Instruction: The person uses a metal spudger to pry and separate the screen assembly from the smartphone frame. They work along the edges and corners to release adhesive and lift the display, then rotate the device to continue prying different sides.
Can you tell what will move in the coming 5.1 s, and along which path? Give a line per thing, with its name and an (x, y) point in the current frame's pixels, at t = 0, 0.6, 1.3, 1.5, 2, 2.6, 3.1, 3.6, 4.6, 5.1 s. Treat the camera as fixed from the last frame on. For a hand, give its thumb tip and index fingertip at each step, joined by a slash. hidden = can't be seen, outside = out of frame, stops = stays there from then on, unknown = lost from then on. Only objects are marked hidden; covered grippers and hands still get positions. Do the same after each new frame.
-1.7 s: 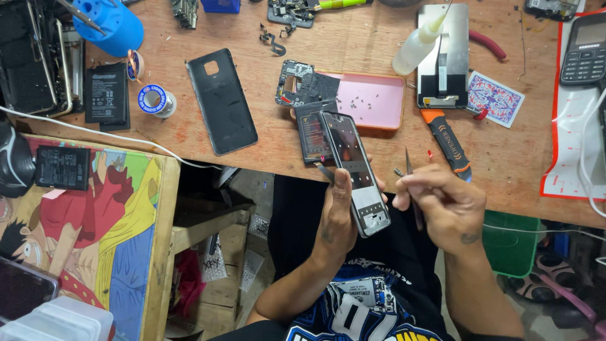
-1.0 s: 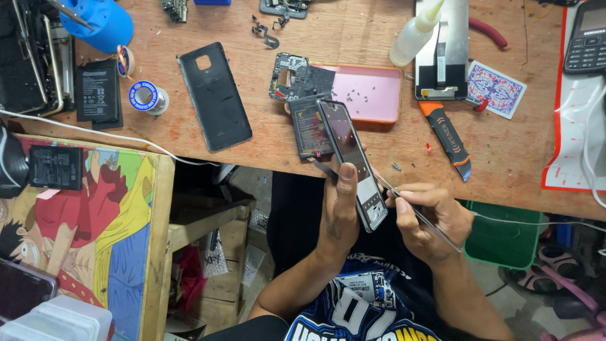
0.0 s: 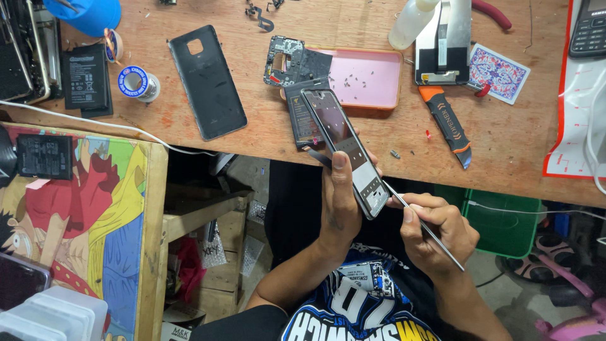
metal tweezers (prying tool): (421, 224) (413, 218) (407, 219) (408, 218) (403, 203) (408, 213) (405, 197) (398, 180) (399, 180) (414, 215)
left hand: (336, 156)/(362, 136) (334, 154)/(365, 141) (331, 150)/(372, 159) (335, 150)/(374, 160) (335, 147)/(367, 139) (329, 144)/(374, 157) (337, 145)/(372, 157) (333, 149)/(369, 175) (332, 152)/(371, 174) (328, 149)/(371, 135)
right hand: (405, 205)/(418, 207) (393, 199)/(407, 201) (387, 199)/(400, 201) (390, 198)/(401, 201) (385, 189)/(396, 189) (391, 196)/(399, 194) (389, 186)/(397, 182) (379, 168)/(388, 164) (383, 167)/(391, 163) (397, 201)/(406, 195)

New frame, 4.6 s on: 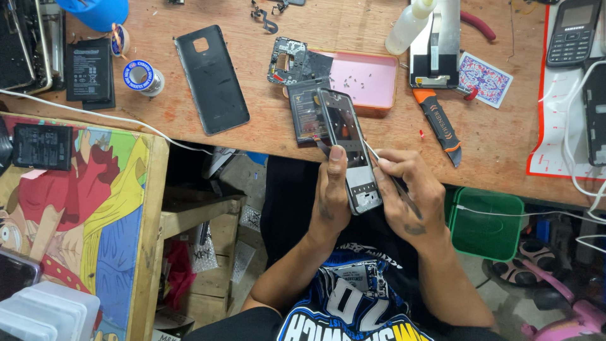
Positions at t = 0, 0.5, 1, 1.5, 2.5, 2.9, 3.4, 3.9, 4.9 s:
smartphone frame: (350, 152) (347, 151) (345, 152) (349, 156) (349, 162) stops
metal tweezers (prying tool): (393, 180) (408, 214) (405, 220) (395, 184) (394, 172) (395, 163) (409, 181) (390, 172) (382, 170)
left hand: (330, 151)/(366, 174) (325, 149)/(365, 137) (324, 151)/(369, 156) (332, 158)/(368, 151) (336, 164)/(371, 168) (326, 166)/(367, 153) (332, 168)/(366, 146) (337, 166)/(369, 171) (336, 168)/(370, 171)
right hand: (377, 168)/(386, 163) (391, 201)/(399, 194) (388, 203)/(392, 193) (379, 167)/(384, 159) (383, 157)/(385, 152) (382, 154)/(382, 146) (394, 165)/(396, 160) (371, 157)/(378, 151) (367, 157)/(369, 148)

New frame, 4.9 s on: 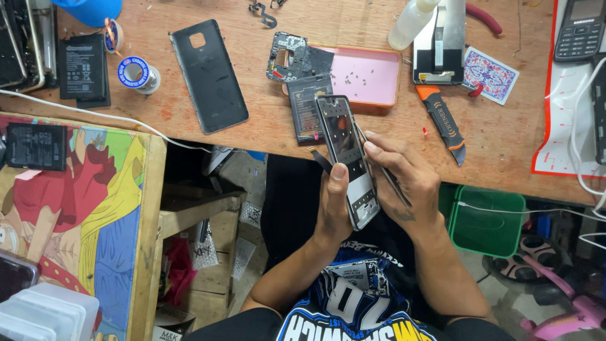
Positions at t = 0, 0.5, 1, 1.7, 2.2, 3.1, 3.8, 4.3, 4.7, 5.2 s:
smartphone frame: (348, 162) (348, 163) (348, 163) (354, 166) (353, 167) (358, 172) (343, 167) (352, 171) (347, 169) (371, 172)
metal tweezers (prying tool): (383, 168) (385, 186) (384, 179) (415, 150) (409, 143) (414, 146) (402, 155) (411, 159) (417, 163) (405, 178)
left hand: (338, 166)/(372, 169) (340, 168)/(361, 147) (340, 168)/(366, 165) (337, 177)/(379, 174) (341, 182)/(381, 180) (350, 190)/(381, 182) (326, 190)/(369, 175) (329, 192)/(377, 180) (331, 181)/(373, 188) (377, 204)/(372, 144)
right hand: (369, 155)/(371, 145) (371, 176)/(371, 162) (368, 168)/(368, 155) (379, 155)/(392, 132) (378, 127)/(387, 126) (388, 138)/(397, 129) (373, 178)/(386, 145) (379, 150)/(392, 144) (387, 161)/(397, 150) (378, 168)/(393, 160)

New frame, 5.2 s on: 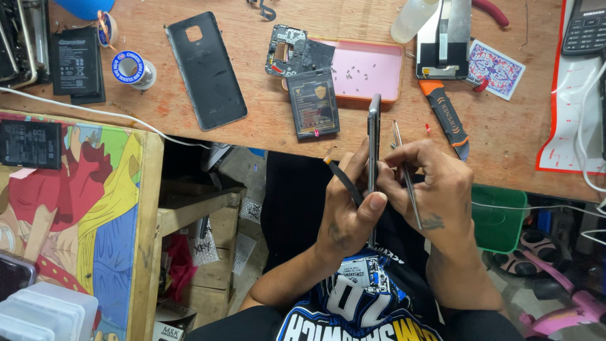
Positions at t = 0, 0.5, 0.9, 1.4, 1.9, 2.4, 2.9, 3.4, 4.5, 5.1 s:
smartphone frame: (373, 169) (365, 167) (363, 166) (338, 141) (326, 128) (347, 149) (353, 155) (357, 163) (368, 172) (375, 173)
metal tweezers (prying tool): (407, 174) (415, 168) (420, 170) (445, 159) (468, 158) (438, 166) (405, 173) (405, 162) (415, 137) (417, 126)
left hand: (379, 202)/(374, 140) (363, 187)/(382, 162) (363, 185)/(382, 160) (314, 152)/(356, 125) (296, 135)/(349, 99) (327, 149)/(362, 126) (342, 154)/(367, 158) (350, 167)/(370, 143) (373, 182)/(374, 152) (388, 183)/(379, 152)
right hand: (379, 165)/(395, 156) (386, 158)/(404, 149) (389, 157)/(406, 149) (448, 160)/(433, 159) (475, 147)/(453, 160) (405, 142)/(411, 131) (375, 151)/(392, 151) (378, 141)/(394, 145) (381, 127)/(393, 121) (380, 124)/(399, 113)

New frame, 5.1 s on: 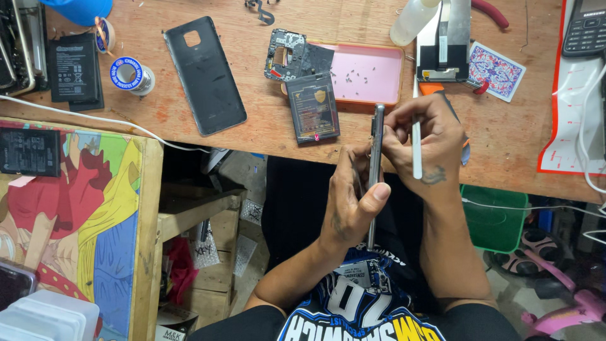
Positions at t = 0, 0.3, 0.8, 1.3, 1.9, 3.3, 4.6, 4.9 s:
smartphone frame: (375, 176) (372, 177) (357, 169) (352, 167) (348, 156) stops
metal tweezers (prying tool): (417, 128) (420, 132) (453, 149) (436, 180) (413, 212) (416, 212) (416, 208) (417, 207)
left hand: (388, 186)/(379, 155) (382, 189)/(381, 156) (343, 173)/(373, 169) (336, 169)/(367, 143) (335, 150)/(369, 153) (323, 153)/(367, 158) (325, 159)/(367, 157) (329, 160)/(367, 158)
right hand: (380, 126)/(399, 115) (385, 126)/(409, 118) (413, 143)/(438, 133) (431, 181)/(418, 137) (398, 188)/(392, 182) (400, 189)/(397, 178) (402, 185)/(397, 176) (403, 181)/(397, 175)

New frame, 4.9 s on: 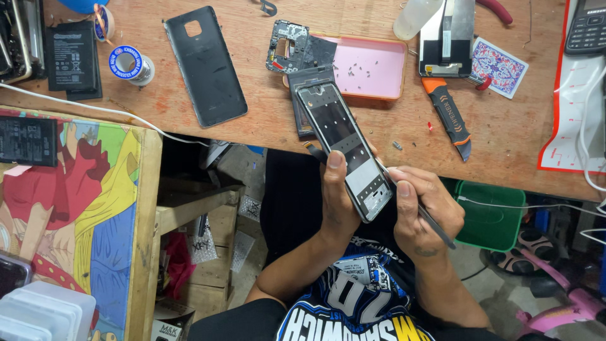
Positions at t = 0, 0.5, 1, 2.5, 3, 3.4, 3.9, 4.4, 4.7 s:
smartphone frame: (345, 152) (350, 153) (372, 171) (366, 180) (362, 178) (363, 180) (362, 180) (350, 172) (359, 178)
metal tweezers (prying tool): (417, 204) (417, 212) (417, 157) (444, 140) (445, 132) (448, 135) (471, 136) (432, 127) (435, 138)
left hand: (329, 155)/(368, 154) (335, 154)/(372, 160) (363, 174)/(386, 154) (333, 172)/(397, 162) (329, 169)/(396, 157) (330, 173)/(396, 159) (329, 177)/(389, 159) (305, 157)/(371, 153) (349, 153)/(342, 120)
right hand: (403, 177)/(397, 171) (401, 183)/(397, 174) (397, 131)/(394, 123) (432, 124)/(413, 119) (439, 120)/(414, 121) (440, 125)/(417, 127) (469, 128)/(441, 111) (410, 132)/(412, 117) (414, 138)/(414, 126)

